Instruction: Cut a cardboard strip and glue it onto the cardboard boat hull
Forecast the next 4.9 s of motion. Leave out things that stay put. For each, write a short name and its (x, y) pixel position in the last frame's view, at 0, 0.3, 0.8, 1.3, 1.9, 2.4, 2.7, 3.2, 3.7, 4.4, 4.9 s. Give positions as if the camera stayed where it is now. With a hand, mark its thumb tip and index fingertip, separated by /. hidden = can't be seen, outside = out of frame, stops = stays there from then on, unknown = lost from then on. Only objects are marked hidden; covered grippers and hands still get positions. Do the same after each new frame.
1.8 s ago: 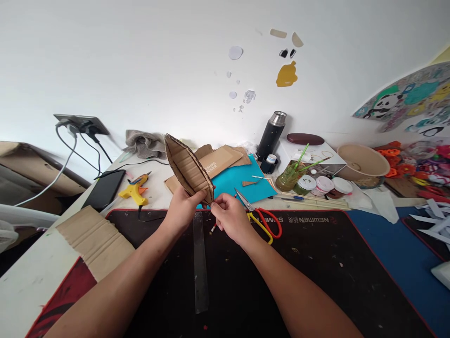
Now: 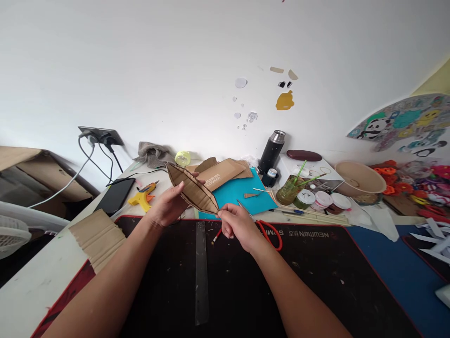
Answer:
cardboard boat hull: (193, 190) (197, 189) (205, 191) (212, 192) (216, 191) stops
left hand: (184, 181)/(197, 175) (191, 189)/(199, 185) (200, 194)/(210, 189) (196, 192)/(200, 180) (200, 194)/(204, 176) (205, 198)/(208, 186) (205, 196)/(209, 187) (211, 203)/(213, 191) (214, 203)/(216, 191) (210, 202)/(214, 193) (209, 200)/(213, 188)
right hand: (216, 213)/(221, 217) (229, 197)/(231, 206) (229, 196)/(227, 187) (236, 194)/(233, 186) (236, 195)/(240, 201) (233, 198)/(240, 207) (233, 199)/(234, 204) (228, 203)/(226, 191) (225, 204)/(227, 213) (225, 203)/(225, 203) (229, 202)/(225, 195)

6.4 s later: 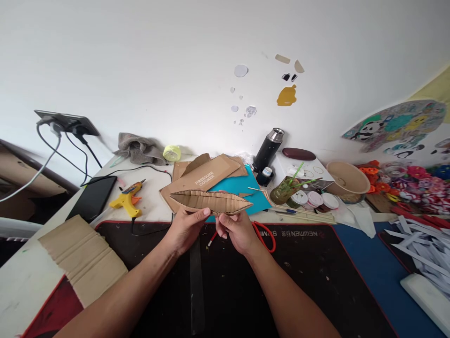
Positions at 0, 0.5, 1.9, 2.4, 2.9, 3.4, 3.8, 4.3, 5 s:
cardboard boat hull: (211, 203) (212, 203) (203, 212) (205, 210) (204, 210) (208, 217) (206, 216) (209, 235) (205, 249)
left hand: (212, 208)/(213, 200) (213, 210)/(216, 199) (202, 199)/(203, 188) (205, 200)/(207, 188) (205, 199)/(207, 190) (212, 207)/(209, 189) (213, 206)/(211, 190) (217, 225)/(223, 201) (221, 214)/(222, 213)
right hand: (219, 214)/(218, 212) (215, 212)/(216, 212) (210, 212)/(208, 208) (212, 210)/(211, 212) (212, 209)/(211, 213) (212, 209)/(214, 214) (214, 207)/(215, 214) (233, 194)/(227, 197) (221, 204)/(220, 208)

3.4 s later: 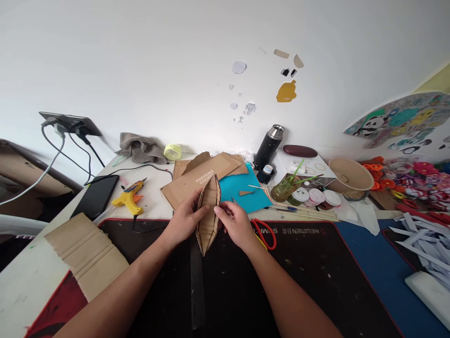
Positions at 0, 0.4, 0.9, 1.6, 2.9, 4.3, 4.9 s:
cardboard boat hull: (208, 214) (206, 214) (209, 232) (205, 245) (199, 253) (199, 254) (198, 256)
left hand: (212, 204)/(210, 187) (212, 203)/(211, 187) (217, 222)/(223, 198) (221, 212)/(222, 210) (215, 207)/(211, 211) (219, 208)/(213, 209) (215, 211)/(215, 208)
right hand: (212, 207)/(215, 212) (214, 204)/(216, 211) (232, 192)/(227, 195) (221, 202)/(220, 205) (214, 207)/(214, 209) (213, 209)/(216, 210) (212, 207)/(217, 212)

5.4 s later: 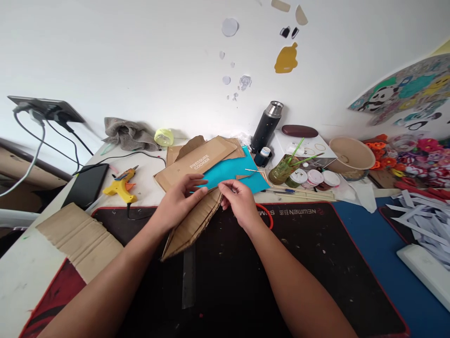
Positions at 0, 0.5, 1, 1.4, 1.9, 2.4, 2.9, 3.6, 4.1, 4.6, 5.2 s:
cardboard boat hull: (193, 223) (216, 167) (202, 175) (202, 175) (206, 174) (206, 174) (204, 175) (195, 174) (189, 177) stops
left hand: (208, 187)/(204, 179) (192, 179)/(194, 170) (180, 167)/(184, 165) (176, 168)/(182, 165) (175, 169)/(184, 162) (176, 167)/(186, 164) (180, 168)/(184, 163) (172, 164)/(177, 161) (178, 167)/(178, 164) (182, 170)/(180, 160) (184, 172)/(183, 164)
right hand: (218, 183)/(219, 187) (245, 168)/(248, 171) (234, 172)/(237, 174) (233, 173)/(236, 175) (236, 171)/(239, 174) (238, 170)/(241, 173) (235, 172)/(236, 173) (224, 180)/(227, 182) (221, 181)/(223, 185) (222, 180)/(224, 187) (219, 182)/(220, 185)

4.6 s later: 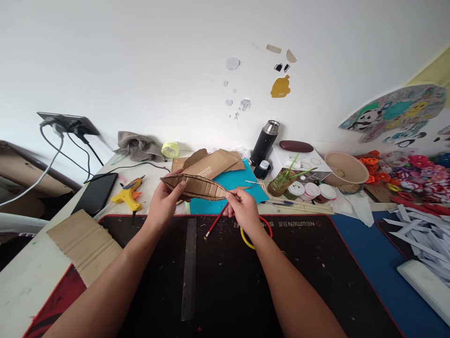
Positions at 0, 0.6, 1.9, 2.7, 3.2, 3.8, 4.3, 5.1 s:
cardboard boat hull: (196, 188) (193, 188) (196, 186) (194, 184) (194, 184) (193, 185) (186, 174) (188, 180)
left hand: (187, 180)/(185, 171) (188, 182)/(188, 175) (193, 190)/(190, 178) (191, 186)/(184, 181) (186, 182)/(182, 182) (184, 181)/(184, 179) (194, 184)/(201, 185) (192, 181)/(207, 186)
right hand: (223, 191)/(225, 197) (220, 192)/(221, 196) (224, 191)/(224, 195) (224, 188)/(224, 193) (230, 185)/(230, 193) (226, 188)/(228, 190) (208, 204)/(208, 206) (207, 207)/(204, 204)

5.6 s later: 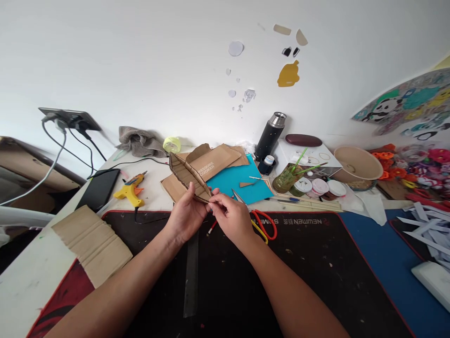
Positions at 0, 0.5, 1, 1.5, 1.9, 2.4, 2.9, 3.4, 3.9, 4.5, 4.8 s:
cardboard boat hull: (190, 178) (189, 178) (185, 181) (179, 204) (214, 234) (209, 243) (200, 245) (198, 247) (195, 246) (192, 248) (191, 250)
left hand: (196, 178)/(210, 183) (197, 179)/(210, 185) (197, 181)/(206, 180) (214, 200)/(205, 177) (227, 217)/(223, 187) (219, 199)/(217, 199) (213, 198)/(213, 201) (214, 201)/(212, 205) (214, 198)/(213, 202) (213, 199)/(212, 205) (213, 199)/(211, 206)
right hand: (211, 203)/(207, 204) (210, 202)/(209, 204) (216, 197)/(216, 197) (222, 188)/(217, 192) (227, 187)/(226, 192) (219, 199)/(219, 201) (214, 199)/(213, 203) (213, 200)/(213, 206) (212, 199)/(212, 206) stops

